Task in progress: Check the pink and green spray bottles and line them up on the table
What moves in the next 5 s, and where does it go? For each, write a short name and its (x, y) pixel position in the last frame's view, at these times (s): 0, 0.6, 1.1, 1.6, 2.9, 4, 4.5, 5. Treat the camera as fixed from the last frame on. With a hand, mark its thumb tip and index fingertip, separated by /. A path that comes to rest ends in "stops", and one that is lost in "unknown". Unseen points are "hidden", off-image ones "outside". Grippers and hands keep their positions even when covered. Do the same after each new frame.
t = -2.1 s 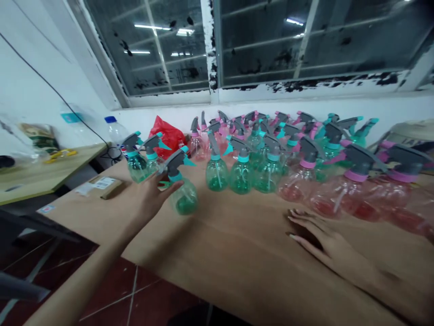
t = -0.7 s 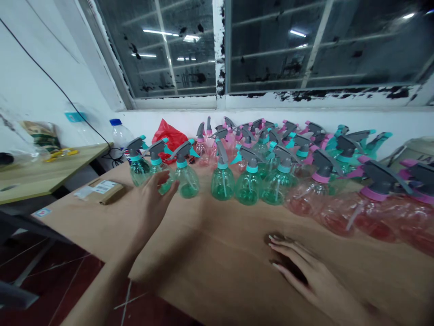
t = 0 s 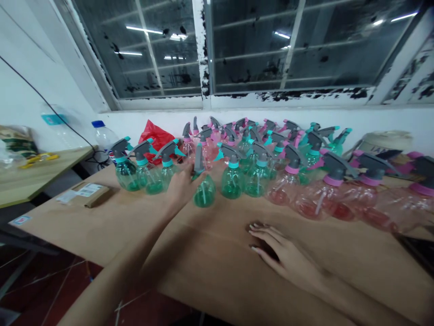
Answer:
green spray bottle: (203, 185) (259, 234) (266, 235) (268, 220) (268, 218) (266, 221) (267, 218) (267, 217)
left hand: (206, 173)/(202, 172) (269, 229)/(265, 212) (293, 221)/(299, 200) (278, 203)/(290, 193) (276, 201)/(282, 199) (277, 204)/(284, 205) (277, 200)/(281, 197) (279, 200)/(281, 188)
right hand: (259, 249)/(249, 234) (258, 262)/(255, 215) (264, 274)/(256, 212) (285, 245)/(278, 218) (287, 242)/(278, 217) stops

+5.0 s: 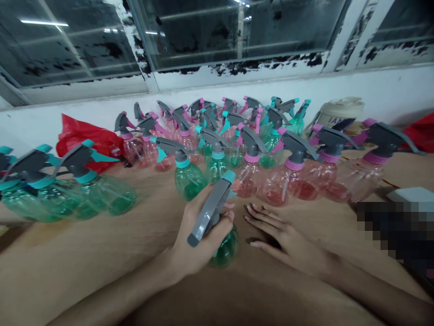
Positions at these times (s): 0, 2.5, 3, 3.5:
left hand: (231, 212)/(233, 196) (227, 218)/(233, 212) unknown

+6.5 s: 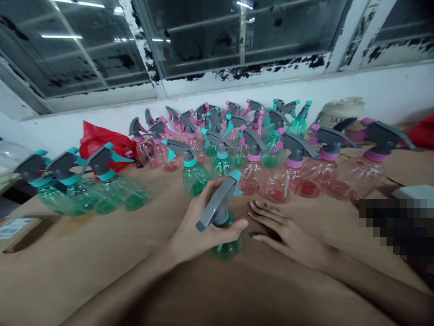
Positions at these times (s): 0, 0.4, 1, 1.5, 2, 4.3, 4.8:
green spray bottle: (224, 232) (211, 238) (141, 205) (144, 190) (141, 189) (152, 180) (152, 180)
green spray bottle: (195, 175) (195, 175) (195, 175) (193, 179) (196, 187) (216, 216) (217, 217)
left hand: (242, 220)/(235, 182) (222, 225)/(222, 213) (151, 190)/(145, 196) (154, 177)/(148, 179) (154, 180)/(147, 174) (223, 197)/(220, 208) (223, 196)/(229, 190)
right hand: (258, 238)/(248, 211) (250, 231)/(243, 213) (187, 193)/(201, 169) (183, 188)/(202, 164) (182, 199)/(206, 177) (252, 242)/(243, 217) (253, 241)/(243, 216)

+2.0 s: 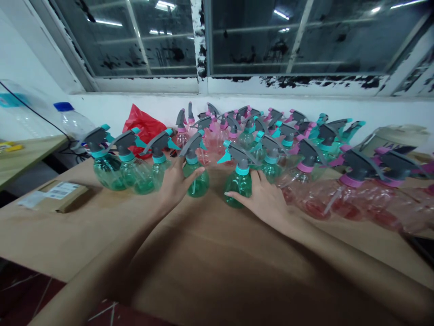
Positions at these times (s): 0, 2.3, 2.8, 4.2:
green spray bottle: (195, 174) (214, 168) stops
green spray bottle: (239, 183) (274, 215) (272, 216) hidden
left hand: (201, 169)/(194, 161) (281, 197)/(276, 207) (279, 196)/(284, 192) unknown
right hand: (228, 192)/(248, 175) (292, 248)/(281, 222) stops

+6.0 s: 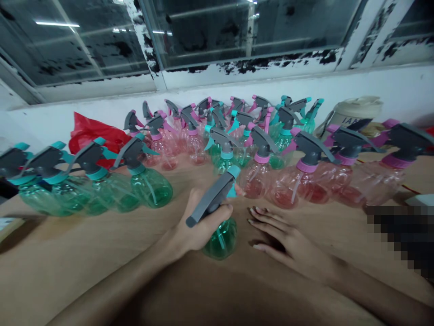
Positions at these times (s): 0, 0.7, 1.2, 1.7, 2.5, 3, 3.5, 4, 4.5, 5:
green spray bottle: hidden (222, 226) (222, 226) (219, 229) (222, 226) (221, 227) (221, 228) (221, 229) (222, 229) (189, 211)

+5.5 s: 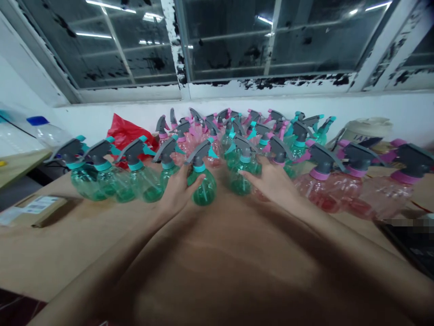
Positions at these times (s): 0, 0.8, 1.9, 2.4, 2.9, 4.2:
green spray bottle: (243, 172) (238, 183) (243, 191) (250, 185) (247, 191) (237, 204)
left hand: (203, 176)/(199, 170) (193, 206)/(186, 182) (256, 190)/(241, 185) (263, 184)/(253, 174) (261, 190)/(256, 179) (241, 204)/(239, 192)
right hand: (242, 171)/(255, 157) (226, 182)/(245, 166) (375, 190)/(384, 181) (362, 198)/(403, 180) (374, 199)/(425, 181) (277, 174)/(285, 167)

